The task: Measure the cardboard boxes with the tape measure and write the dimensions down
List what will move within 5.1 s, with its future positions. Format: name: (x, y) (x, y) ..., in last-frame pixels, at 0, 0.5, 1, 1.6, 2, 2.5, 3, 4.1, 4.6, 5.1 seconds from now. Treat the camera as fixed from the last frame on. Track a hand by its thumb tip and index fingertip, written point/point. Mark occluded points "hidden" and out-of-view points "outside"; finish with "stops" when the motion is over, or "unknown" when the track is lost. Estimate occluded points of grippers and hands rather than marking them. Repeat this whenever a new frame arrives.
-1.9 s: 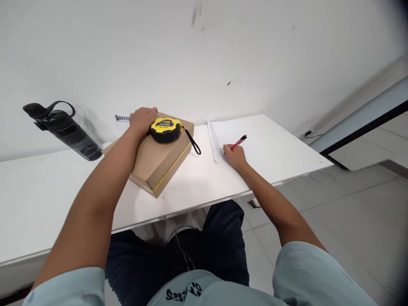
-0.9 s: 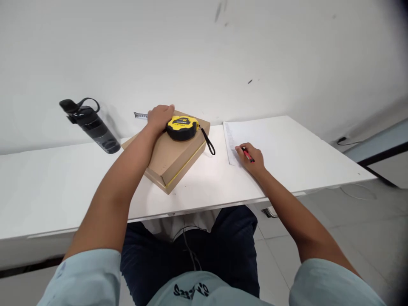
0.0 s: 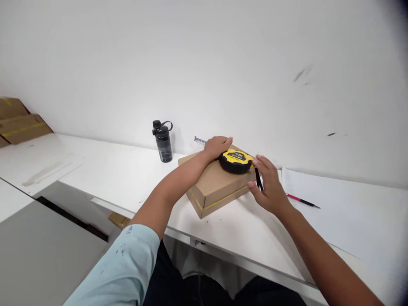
yellow and black tape measure: (236, 161) (239, 162) (272, 172) (275, 172) (272, 173) (276, 179) (274, 177) (275, 173) (269, 177) (291, 175)
cardboard box with yellow tape: (217, 181) (217, 181) (217, 181) (217, 181) (217, 181) (217, 181) (217, 181) (221, 175) (221, 173) (224, 171)
left hand: (234, 138)/(230, 150) (231, 136)/(227, 146) (224, 138)/(219, 138) (230, 143)/(221, 147) (233, 140)/(220, 146) (234, 139)/(223, 146) (233, 139)/(222, 146) (242, 152)/(239, 144) (229, 141)/(216, 138) (212, 142)/(201, 145)
right hand: (248, 185)/(253, 164) (232, 170)/(244, 151) (284, 169)/(285, 160) (274, 183)/(325, 172) (275, 180)/(297, 163) (285, 187)/(299, 170) (279, 188)/(295, 170) (261, 177)/(287, 173) (256, 178)/(278, 173) (278, 180)/(313, 172)

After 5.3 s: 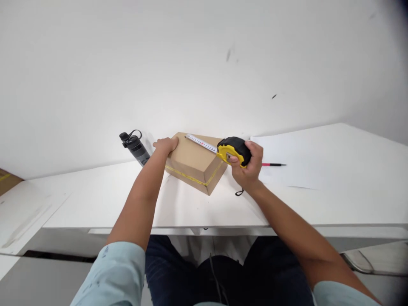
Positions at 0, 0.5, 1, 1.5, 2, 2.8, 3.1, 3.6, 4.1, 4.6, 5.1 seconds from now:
yellow and black tape measure: (233, 151) (249, 152) (237, 148) stops
cardboard box with yellow tape: (198, 162) (212, 179) stops
left hand: (178, 136)/(171, 143) (192, 131)/(188, 146) (202, 133)/(196, 145) (207, 144)/(201, 142) (204, 143)/(200, 141) (200, 140)/(196, 139) (199, 138)/(195, 138) (196, 137)/(197, 137) (197, 136)/(195, 140) (205, 140)/(194, 137) (205, 141)/(193, 139)
right hand: (230, 159)/(246, 143) (252, 155)/(258, 141) (239, 152)/(236, 139) (234, 155)/(242, 134) (234, 157)/(252, 134) (236, 155)/(253, 131) (236, 155)/(252, 132) (237, 154)/(247, 136) stops

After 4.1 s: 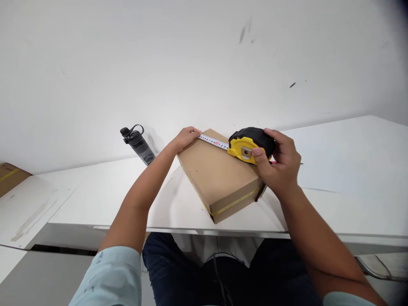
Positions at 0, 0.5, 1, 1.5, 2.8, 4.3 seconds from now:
yellow and black tape measure: (251, 145) (250, 146) (248, 145) (249, 145) (247, 166) (293, 192)
left hand: (201, 131)/(199, 135) (211, 136)/(198, 132) (210, 136)/(197, 135) (203, 132)/(198, 136) stops
right hand: (249, 151)/(262, 130) (250, 151)/(261, 130) (249, 151)/(259, 132) (249, 150)/(259, 133) (256, 194)/(307, 162) (269, 208)/(314, 195)

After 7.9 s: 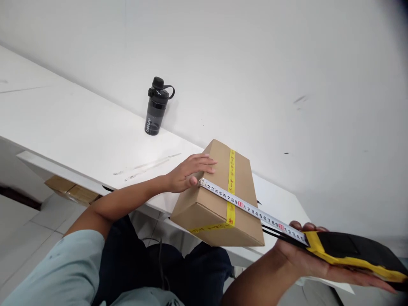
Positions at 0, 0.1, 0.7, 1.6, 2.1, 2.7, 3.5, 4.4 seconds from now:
yellow and black tape measure: (354, 255) (344, 241) (302, 215) (305, 222) (300, 217) (296, 211) (285, 203) (278, 202)
cardboard box with yellow tape: (220, 194) (221, 192) (233, 188) (232, 190) (233, 188) (234, 188) (234, 188) (228, 187)
left hand: (195, 182)/(216, 175) (200, 176)/(215, 173) (199, 173)/(215, 167) (202, 176)/(215, 168) (200, 170)/(214, 167) (200, 168)/(213, 166) (200, 168)/(212, 166) (191, 166)/(210, 165)
right hand: (391, 278)/(325, 243) (395, 281)/(323, 237) (315, 233)/(287, 202) (340, 245)/(324, 213) (326, 238)/(314, 212) (322, 224)/(312, 210) (327, 213)/(297, 194) (307, 211)/(294, 194)

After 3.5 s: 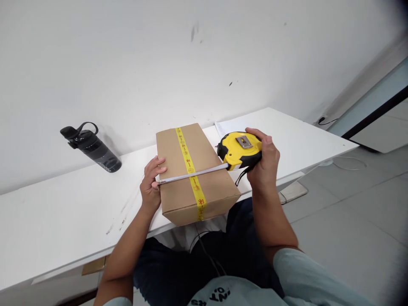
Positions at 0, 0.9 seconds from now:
right hand: (269, 136)/(246, 132) (256, 145)/(243, 135)

